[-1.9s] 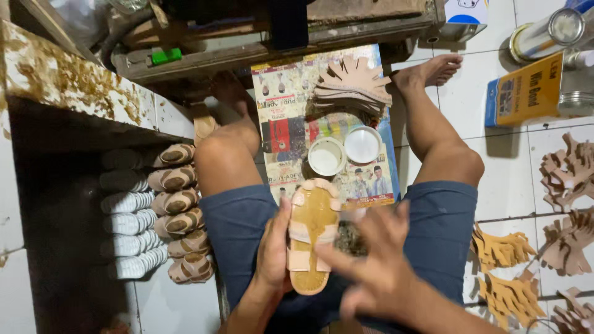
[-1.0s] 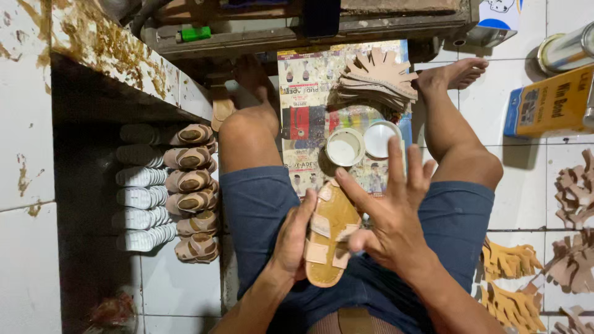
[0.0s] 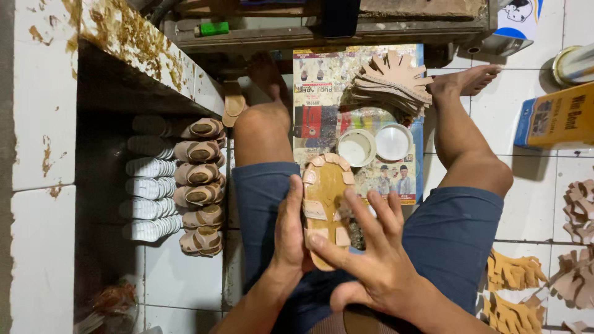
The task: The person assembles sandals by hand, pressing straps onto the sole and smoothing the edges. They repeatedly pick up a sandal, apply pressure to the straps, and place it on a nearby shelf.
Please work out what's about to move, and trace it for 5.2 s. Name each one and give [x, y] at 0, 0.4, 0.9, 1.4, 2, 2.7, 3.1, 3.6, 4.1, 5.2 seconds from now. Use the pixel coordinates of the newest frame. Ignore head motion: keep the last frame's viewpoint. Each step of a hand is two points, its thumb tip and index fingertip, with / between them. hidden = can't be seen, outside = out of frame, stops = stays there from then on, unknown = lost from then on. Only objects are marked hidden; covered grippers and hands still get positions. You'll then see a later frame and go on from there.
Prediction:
beige strapped sandal on a last: [327, 210] [325, 197] [188, 87] outside outside outside hidden hidden hidden hidden
beige strapped sandal on a last: [198, 195] [198, 195] [198, 195] [198, 195] [198, 195] [198, 195] [189, 196] [175, 177] [340, 223] [364, 247]
left hand: [285, 177]/[328, 174] [272, 181]/[322, 162] [127, 200]/[148, 199] [36, 129]/outside [24, 140]/outside [147, 204]/[138, 219] [167, 160]/[178, 160] [146, 176]/[170, 148] [359, 230]/[371, 234] [389, 268]/[394, 270]
right hand: [341, 307]/[325, 242] [336, 276]/[383, 200] [222, 138]/outside outside outside [392, 151]/[403, 130] [398, 182]/[402, 157] [347, 167]/[351, 142] [447, 231]/[406, 182] [458, 269]/[403, 213]

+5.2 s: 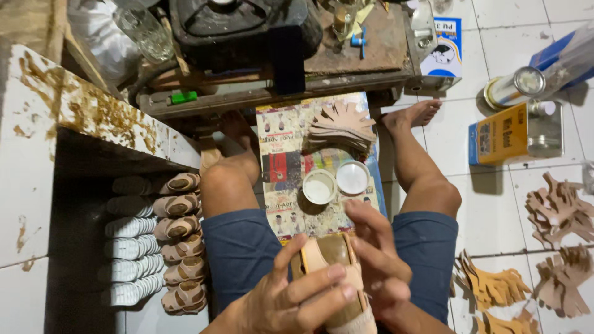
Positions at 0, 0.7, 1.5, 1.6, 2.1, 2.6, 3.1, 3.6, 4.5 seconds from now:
beige strapped sandal on a last: [332, 281] [329, 281] [335, 286] [334, 285] [332, 282] [337, 284] [337, 278] [339, 275] [286, 256]
left hand: [343, 298]/[343, 298] [310, 326]/[328, 289] outside/[360, 331] [357, 329]/outside [349, 323]/[354, 326] [353, 314]/[352, 322] [350, 296]/[351, 305] [351, 284]/[350, 286] [305, 275]/[270, 251]
right hand: [395, 290]/[344, 245] [389, 304]/[357, 272] [405, 329]/[361, 286] outside/[370, 294] [389, 319]/[349, 269] outside/[370, 292] outside/[363, 283] [404, 330]/[356, 284] [312, 205]/[316, 182]

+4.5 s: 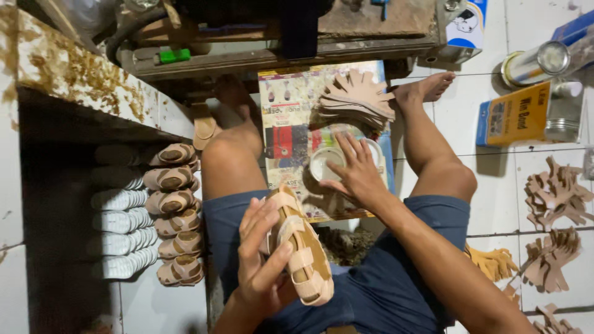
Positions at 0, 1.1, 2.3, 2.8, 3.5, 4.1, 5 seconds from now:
beige strapped sandal on a last: [299, 246] [355, 253] [366, 259] [365, 267] [301, 241] [345, 264] [369, 273]
left hand: [320, 267]/[287, 246] [345, 259]/[362, 241] [375, 296]/[369, 220] [380, 316]/[368, 226] [304, 256]/[298, 211] [363, 290]/[355, 207] [384, 278]/[378, 219]
right hand: [320, 185]/[325, 161] [410, 285]/[364, 239] [422, 316]/[385, 263] [430, 305]/[389, 246] [325, 183]/[329, 160] [407, 271]/[365, 221] [432, 297]/[387, 241]

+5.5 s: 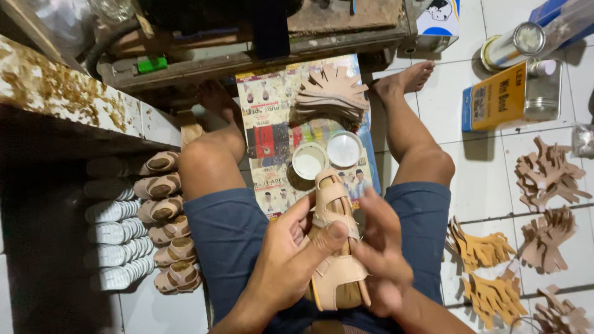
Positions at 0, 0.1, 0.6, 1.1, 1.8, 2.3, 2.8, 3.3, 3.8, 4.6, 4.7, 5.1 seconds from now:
beige strapped sandal on a last: [336, 241] [332, 240] [330, 232] [335, 235] [334, 238] [337, 245] [342, 250] [346, 267] [355, 274] [357, 264] [357, 263] [365, 266]
left hand: [338, 229]/[341, 198] [337, 225]/[339, 197] [329, 211]/[336, 202] [333, 205]/[350, 209] [318, 206]/[348, 214] [339, 235]/[330, 189] [347, 239]/[342, 194] [356, 260]/[348, 208] [370, 289]/[355, 216] [372, 317]/[360, 220] [370, 316]/[359, 221] [356, 295]/[370, 239]
right hand: [395, 290]/[358, 248] [410, 314]/[366, 260] [394, 319]/[356, 257] [402, 320]/[359, 264] outside/[353, 278] outside/[364, 263] [410, 312]/[366, 250] [416, 323]/[367, 260] [424, 308]/[373, 250] [434, 307]/[386, 259] [441, 312]/[386, 262] [443, 310]/[390, 258]

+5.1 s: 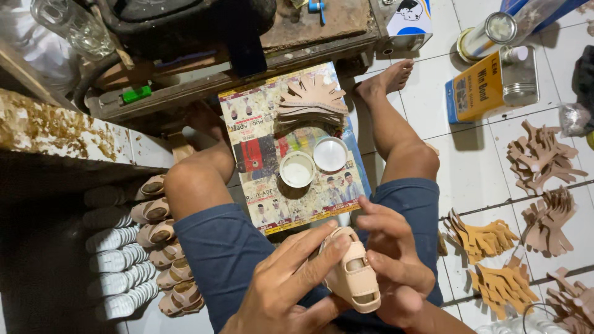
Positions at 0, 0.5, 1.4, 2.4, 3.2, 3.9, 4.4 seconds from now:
beige strapped sandal on a last: [346, 267] [340, 266] [274, 237] [294, 234] [260, 239] outside outside
left hand: [343, 297]/[345, 240] [331, 278]/[346, 262] [221, 208]/[282, 201] [255, 202]/[296, 202] [204, 218]/[263, 199] [190, 273]/[186, 257] [154, 250]/[163, 237]
right hand: [425, 303]/[369, 257] [424, 297]/[360, 260] [360, 195]/[328, 206] [315, 296]/[293, 225] outside/[291, 253] outside [126, 276]/[84, 214]

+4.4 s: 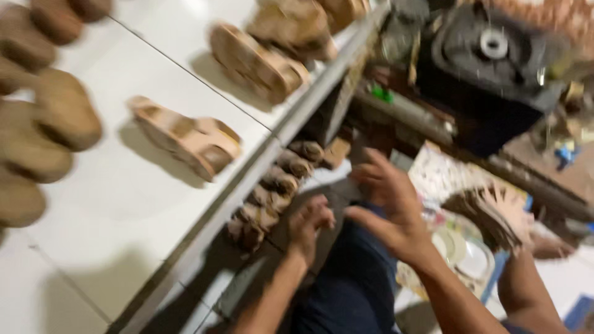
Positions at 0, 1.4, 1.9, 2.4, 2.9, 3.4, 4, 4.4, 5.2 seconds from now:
beige strapped sandal on a last: hidden [417, 203] [500, 330] outside outside outside outside outside [464, 305]
left hand: [320, 201]/[327, 197] [421, 236]/[393, 182] outside outside outside outside outside outside [468, 329]/[484, 333]
right hand: [351, 215]/[373, 157] [444, 268]/[457, 267] outside outside outside outside outside outside [519, 314]/[491, 298]

